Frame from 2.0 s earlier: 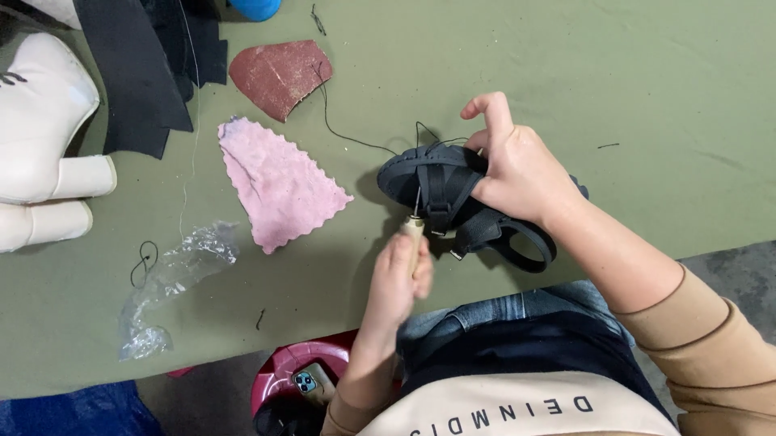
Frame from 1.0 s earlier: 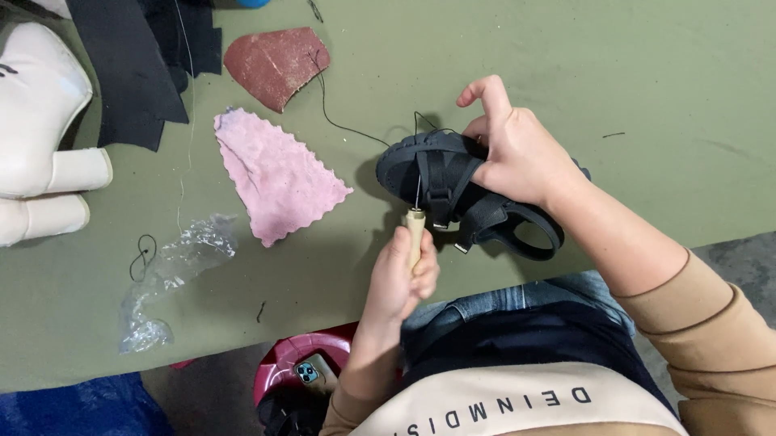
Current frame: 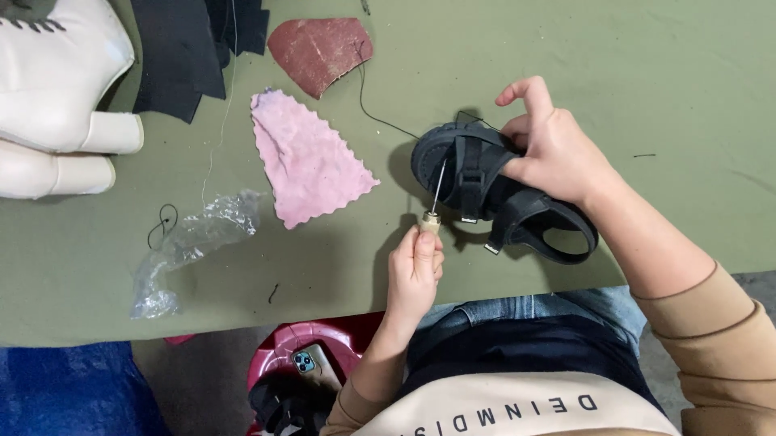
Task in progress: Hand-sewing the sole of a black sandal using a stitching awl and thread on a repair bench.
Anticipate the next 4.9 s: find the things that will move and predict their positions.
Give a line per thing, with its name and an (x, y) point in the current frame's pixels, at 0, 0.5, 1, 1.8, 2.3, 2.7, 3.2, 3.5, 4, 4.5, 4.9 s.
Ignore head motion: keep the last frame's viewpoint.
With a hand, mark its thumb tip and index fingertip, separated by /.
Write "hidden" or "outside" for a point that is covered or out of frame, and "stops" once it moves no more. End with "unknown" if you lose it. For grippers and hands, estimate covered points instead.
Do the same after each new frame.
black sandal: (497, 188) (497, 189) (498, 193) (553, 184) (583, 197) (578, 205) (580, 206) (580, 209) (574, 213) (575, 219) (566, 226)
wooden-handled stitching awl: (430, 224) (433, 231) (434, 237) (421, 250) (520, 247) (542, 247) (540, 254) (543, 254) (541, 259) (539, 261) (531, 268)
long black sewing thread: (373, 117) (373, 117) (373, 117) (411, 148) (450, 149) (449, 144) (449, 145) stops
left hand: (427, 234)/(438, 254) (429, 241)/(438, 261) (431, 248)/(428, 264) (425, 270)/(420, 269) (523, 265)/(500, 264) (547, 268)/(513, 275) (544, 280)/(498, 299) (551, 284)/(505, 295) (547, 287)/(507, 313) (544, 286)/(510, 312) (534, 289)/(498, 308)
right hand: (514, 167)/(507, 108) (497, 169)/(514, 114) (499, 174)/(522, 119) (569, 162)/(594, 103) (608, 178)/(639, 128) (599, 186)/(636, 134) (600, 187)/(639, 141) (600, 191)/(636, 142) (593, 196)/(634, 147) (594, 201)/(634, 154) (585, 207)/(625, 159)

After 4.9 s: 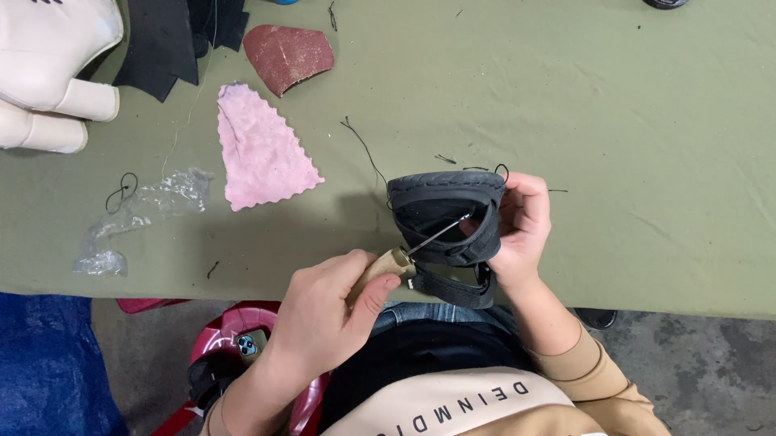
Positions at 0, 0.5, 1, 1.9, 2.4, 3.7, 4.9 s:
black sandal: (447, 235) (445, 236) (439, 243) (443, 248) (441, 244) (439, 239) (431, 223)
wooden-handled stitching awl: (396, 262) (393, 262) (375, 253) (363, 242) (358, 237) (359, 260) outside
long black sewing thread: (370, 157) (367, 158) (364, 171) (367, 182) (368, 183) (366, 184) (291, 229)
left hand: (389, 278)/(367, 293) (386, 277)/(357, 299) (370, 266)/(325, 284) (356, 245)/(350, 265) (348, 243)/(338, 266) (353, 277)/(338, 272) outside/(52, 284)
right hand: (464, 220)/(500, 184) (463, 222)/(498, 185) (454, 231)/(485, 188) (448, 229)/(485, 186) (448, 224)/(486, 182) (448, 218)/(485, 180) (446, 205)/(480, 164)

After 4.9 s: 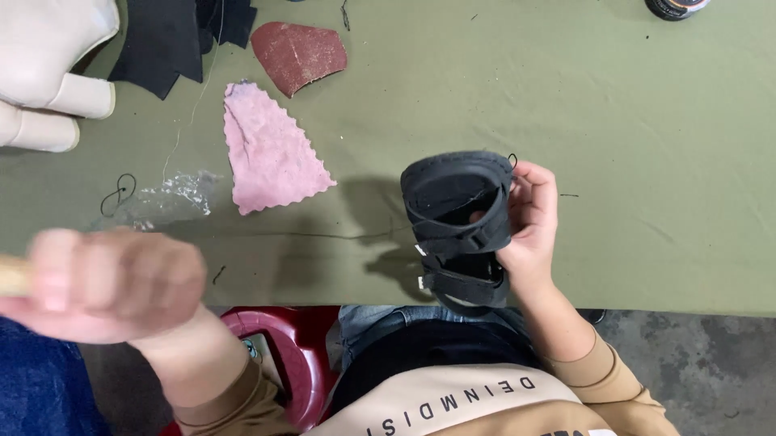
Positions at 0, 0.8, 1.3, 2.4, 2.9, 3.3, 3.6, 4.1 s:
black sandal: (458, 230) (463, 190) (471, 186) (466, 178) (467, 175) (468, 188) (471, 191) (471, 195)
wooden-handled stitching awl: (15, 276) (445, 99) (473, 125) (456, 122) (462, 123) (471, 139) (480, 135) (490, 150)
long black sewing thread: (309, 235) (351, 157) (361, 151) (359, 148) (360, 151) (365, 153) stops
left hand: outside/(83, 304) (469, 121)/(476, 113) (482, 136)/(480, 131) (468, 138)/(470, 124) (470, 133)/(472, 124) (480, 150)/(480, 142) (487, 152)/(484, 144) (472, 159)/(483, 138)
right hand: (473, 212)/(509, 171) (501, 199)/(494, 174) (519, 175)/(527, 185) (504, 178)/(506, 160) (503, 177)/(507, 169) (537, 184)/(521, 193) (548, 192)/(535, 200) (513, 183)/(509, 187)

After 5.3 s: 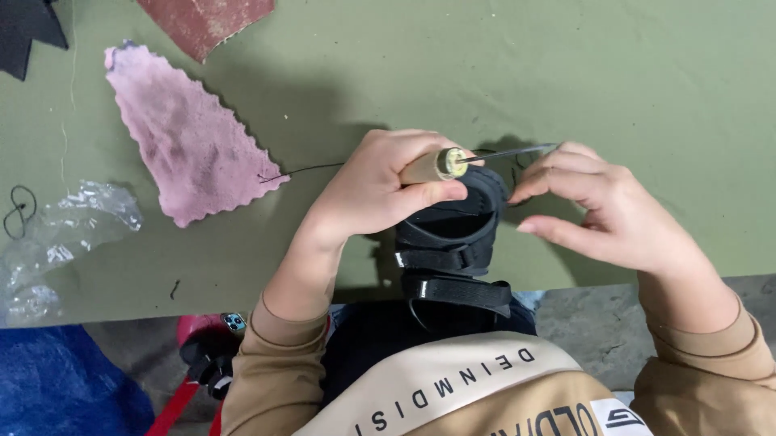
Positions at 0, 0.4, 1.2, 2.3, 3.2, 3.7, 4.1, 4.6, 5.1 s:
black sandal: (451, 251) (456, 253) (457, 265) (446, 254) (446, 248) (449, 246) (451, 256) (434, 243) (436, 237)
wooden-handled stitching awl: (445, 163) (457, 167) (454, 186) (416, 159) (417, 156) (439, 161) (448, 177) (394, 145) (396, 138)
long black sewing thread: (313, 167) (316, 166) (319, 170) (528, 228) (507, 192) (494, 188) (500, 216) (497, 217) (494, 196)
left hand: (465, 189)/(470, 169) (476, 192)/(476, 171) (473, 221)/(490, 196) (446, 190)/(463, 167) (448, 180)/(459, 159) (458, 179)/(457, 158) (464, 193)/(470, 162) (432, 183)/(450, 158) (434, 174)/(447, 145)
right hand: (522, 231)/(514, 207) (518, 226)/(527, 225) (538, 245)/(529, 249) (575, 251)/(562, 257) (563, 221)/(561, 204) (492, 207)/(502, 186) (524, 203)/(499, 213) (501, 228)/(504, 241) (516, 208)/(540, 133)

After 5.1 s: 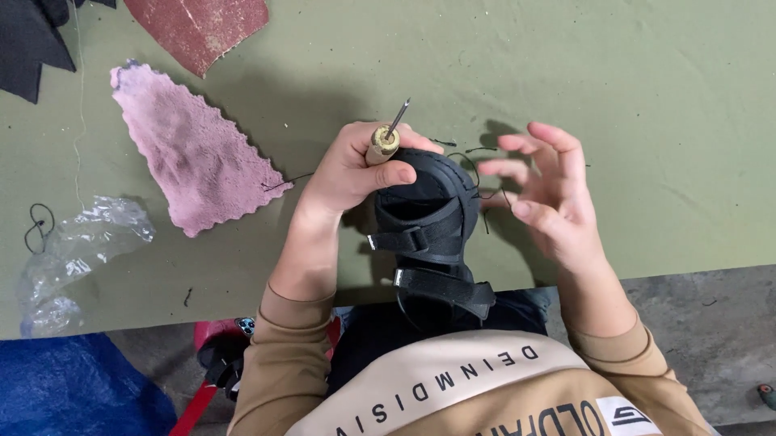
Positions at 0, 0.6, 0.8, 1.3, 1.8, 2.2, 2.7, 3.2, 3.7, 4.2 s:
wooden-handled stitching awl: (384, 142) (386, 135) (386, 133) (397, 141) (362, 58) (364, 50) stops
long black sewing thread: (487, 195) (550, 241) (542, 243) (525, 177) (363, 172) (348, 168) (458, 155) (454, 153) (406, 216) (408, 205)
left hand: (424, 176)/(436, 147) (420, 164)/(435, 145) (420, 161)/(435, 143) (429, 170)/(443, 149) (380, 84)/(353, 70) (379, 157)/(376, 107) (385, 220)/(376, 163) (390, 283)/(407, 282) (332, 242)/(359, 264) (316, 217)/(341, 249)
right hand: (509, 206)/(531, 130) (631, 310)/(637, 318) (723, 356)/(721, 353) (640, 195)/(640, 156) (466, 228)/(448, 176) (471, 238)/(447, 178) (454, 284)/(440, 191) (419, 263)/(439, 224) (419, 241)/(443, 232) (425, 240)/(439, 219)

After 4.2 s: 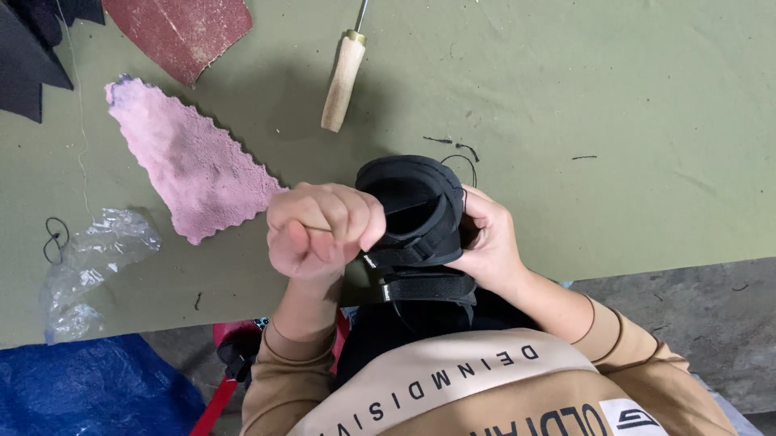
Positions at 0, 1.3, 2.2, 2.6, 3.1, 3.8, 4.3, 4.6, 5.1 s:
black sandal: (418, 240) (422, 220) (427, 242) (417, 249) (415, 249) (417, 248) (415, 248) (415, 249) (417, 254)
long black sewing thread: (394, 214) (310, 145) (354, 141) (377, 151) (376, 151) (372, 152) stops
left hand: (296, 234)/(328, 262) (293, 137)/(311, 176) (374, 151)/(385, 131) (405, 178)/(404, 140) stops
right hand: (421, 244)/(436, 222) (424, 243)/(455, 194) (474, 249)/(473, 211) (469, 249)/(448, 231) (470, 245)/(446, 230) (471, 251)/(455, 219) (472, 250)/(453, 216) (468, 253)/(451, 221) (475, 262)/(454, 229)

